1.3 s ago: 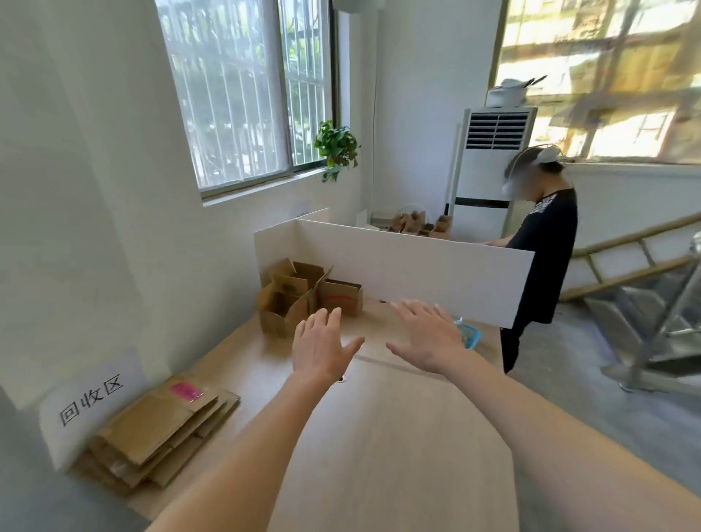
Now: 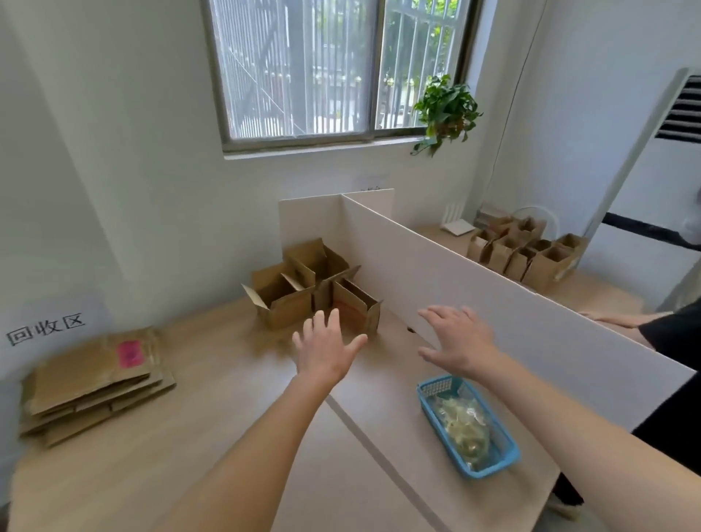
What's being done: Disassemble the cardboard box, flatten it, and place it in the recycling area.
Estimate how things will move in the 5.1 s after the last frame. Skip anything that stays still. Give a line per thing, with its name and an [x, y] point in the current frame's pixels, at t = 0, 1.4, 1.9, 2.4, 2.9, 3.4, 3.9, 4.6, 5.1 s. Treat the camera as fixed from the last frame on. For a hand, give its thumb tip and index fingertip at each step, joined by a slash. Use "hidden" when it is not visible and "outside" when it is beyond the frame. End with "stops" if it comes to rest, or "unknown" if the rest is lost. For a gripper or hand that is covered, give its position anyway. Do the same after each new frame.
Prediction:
narrow cardboard box with red stripe: [356, 306] [357, 305] [372, 300] [363, 333] [366, 392] [360, 451] [348, 456] [356, 460] [356, 462]
left hand: [365, 331]/[335, 306] [373, 326]/[356, 314] [393, 328]/[371, 296] [392, 365]/[364, 328] [376, 424]/[368, 379] [389, 453]/[373, 413] [383, 454]/[363, 417] [387, 466]/[373, 425] [387, 467]/[375, 426]
right hand: [415, 345]/[418, 305] [374, 319]/[372, 301] [380, 306]/[387, 293] [381, 330]/[389, 315] [398, 417]/[377, 367] [398, 444]/[383, 413] [392, 436]/[390, 433] [391, 418]/[395, 422] [392, 437]/[394, 432]

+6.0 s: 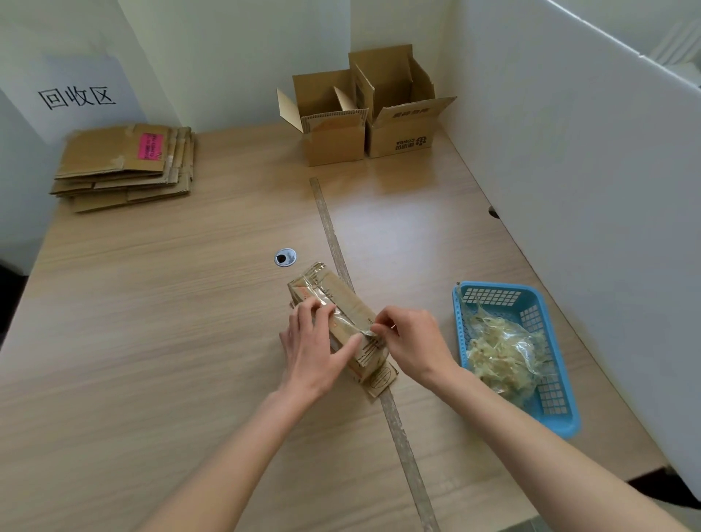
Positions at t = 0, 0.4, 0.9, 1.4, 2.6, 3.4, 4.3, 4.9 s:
narrow cardboard box with red stripe: [342, 327] [347, 329] [348, 328] [349, 327] [350, 330] [364, 338] [320, 347] [312, 352]
strip of clear packing tape: [343, 315] [350, 321] [351, 322] [352, 322] [365, 335] [371, 323] [407, 324] [371, 332]
left hand: [357, 335]/[332, 307] [372, 351]/[343, 294] [372, 352]/[345, 295] [371, 352]/[346, 292] [383, 356]/[350, 292] [371, 377]/[349, 297] [291, 365]/[315, 312] [284, 367]/[303, 308]
right hand: [372, 325]/[375, 329] [372, 335]/[377, 345] [375, 368]/[380, 349] [380, 342]/[383, 341] [380, 353]/[388, 358] [377, 335]/[355, 309] [443, 320]/[441, 323] [489, 284]/[474, 264]

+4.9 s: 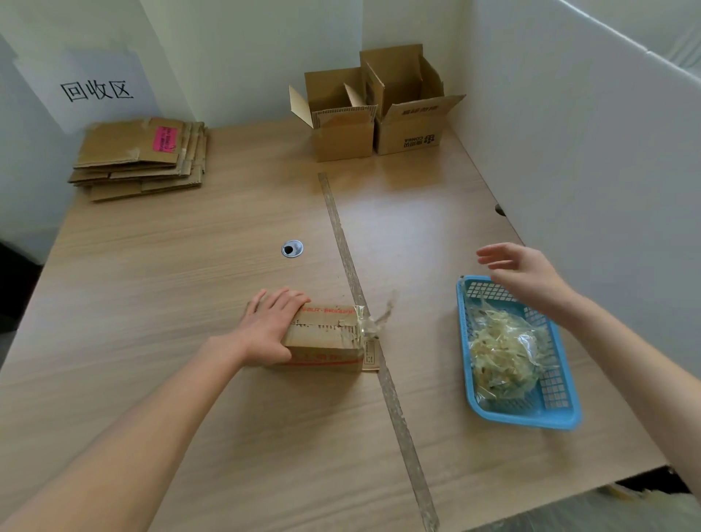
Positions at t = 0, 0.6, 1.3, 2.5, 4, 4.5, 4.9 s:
narrow cardboard box with red stripe: [315, 338] [322, 342] [324, 345] [327, 347] [363, 334] [363, 332] [356, 338]
strip of clear packing tape: [375, 320] [371, 328] [380, 341] [378, 334] [487, 359] [483, 345] [481, 345]
left hand: [288, 352]/[308, 295] [345, 361]/[343, 306] [343, 365]/[342, 308] [342, 374]/[348, 317] [392, 353]/[377, 299] [396, 347]/[379, 295] [354, 298]/[347, 283]
right hand: [492, 275]/[477, 254] [369, 368]/[372, 355] [375, 327]/[385, 325] [389, 328]/[385, 332] [519, 349]/[525, 367] [534, 340]/[514, 333] [389, 350]/[384, 313]

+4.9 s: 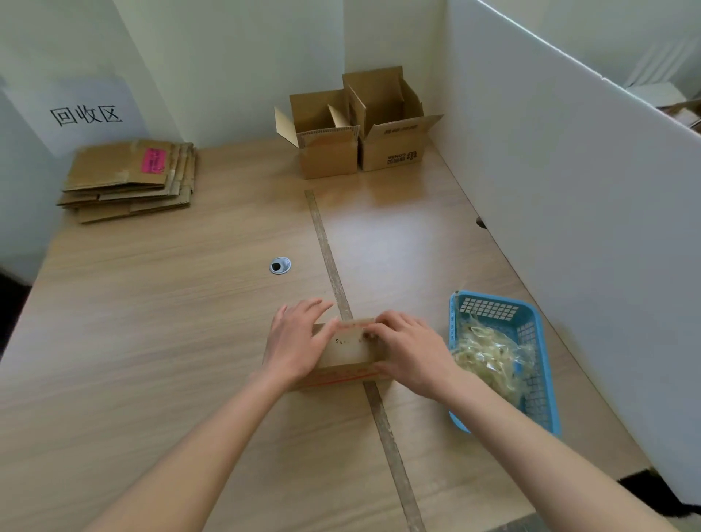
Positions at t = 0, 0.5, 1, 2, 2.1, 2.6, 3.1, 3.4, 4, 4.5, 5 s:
narrow cardboard box with red stripe: [340, 353] [346, 357] [337, 328] [327, 377] [327, 377] [329, 377] [328, 375] [329, 383] [232, 401] outside outside
left hand: [336, 314]/[330, 299] [321, 367]/[305, 322] [273, 328]/[280, 290] [325, 388]/[310, 374] [325, 387]/[310, 361] [328, 379]/[313, 348] [324, 372]/[313, 344] [311, 394]/[283, 363] [220, 413]/[177, 367] outside outside
right hand: [372, 364]/[366, 328] [372, 361]/[393, 353] [399, 332]/[382, 299] [345, 378]/[352, 345] [345, 378]/[352, 346] [345, 370]/[353, 335] [341, 366]/[350, 332] [358, 390]/[376, 354] [270, 399]/[279, 345] outside outside

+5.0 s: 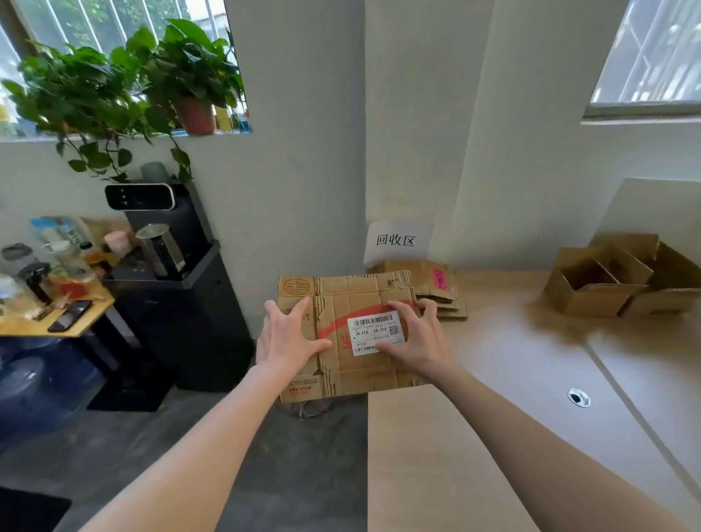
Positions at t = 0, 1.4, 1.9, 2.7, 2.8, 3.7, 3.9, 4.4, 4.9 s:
narrow cardboard box with red stripe: [347, 336] [412, 263] [413, 281] stops
left hand: [336, 339]/[304, 291] [407, 266]/[398, 248] [416, 288]/[415, 273] [420, 270]/[419, 260] [418, 267]/[419, 255] [495, 311]/[501, 270] [590, 396]/[584, 337] outside outside
right hand: [376, 343]/[392, 301] [427, 272]/[438, 258] [420, 276]/[429, 267] [424, 268]/[439, 261] [426, 265]/[441, 258] [578, 367]/[626, 336] outside outside outside

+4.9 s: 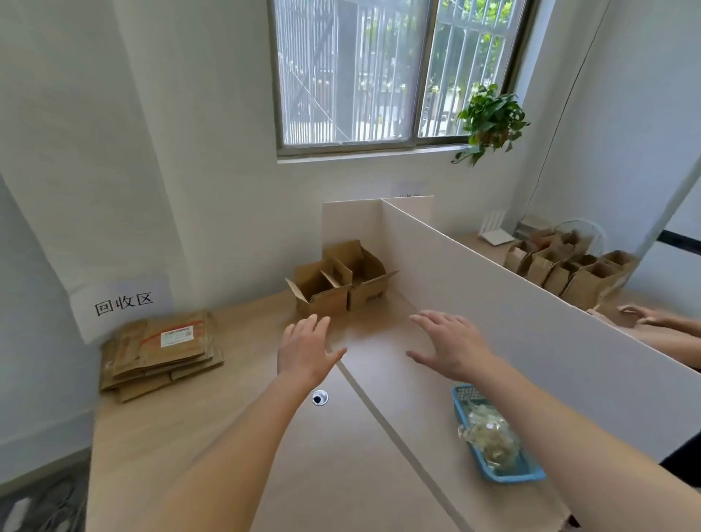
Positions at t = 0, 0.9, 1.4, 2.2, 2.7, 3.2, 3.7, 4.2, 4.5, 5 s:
square cardboard box with white label: [319, 292] [319, 292] [316, 291] [344, 304] [367, 352] [384, 444] [371, 448] [356, 458] stops
left hand: [345, 342]/[326, 314] [328, 321]/[310, 313] [325, 313]/[306, 309] [359, 326]/[323, 313] [387, 367]/[347, 328] [385, 434]/[342, 409] [399, 456]/[361, 412] [373, 471]/[349, 429] [381, 450]/[358, 437] [379, 445]/[353, 421]
right hand: [407, 347]/[412, 312] [352, 319]/[353, 303] [335, 311]/[344, 295] [362, 328]/[370, 301] [398, 333]/[393, 331] [399, 425]/[404, 390] [388, 423]/[387, 397] [392, 462]/[384, 427] [390, 461]/[381, 426] [397, 454]/[391, 438]

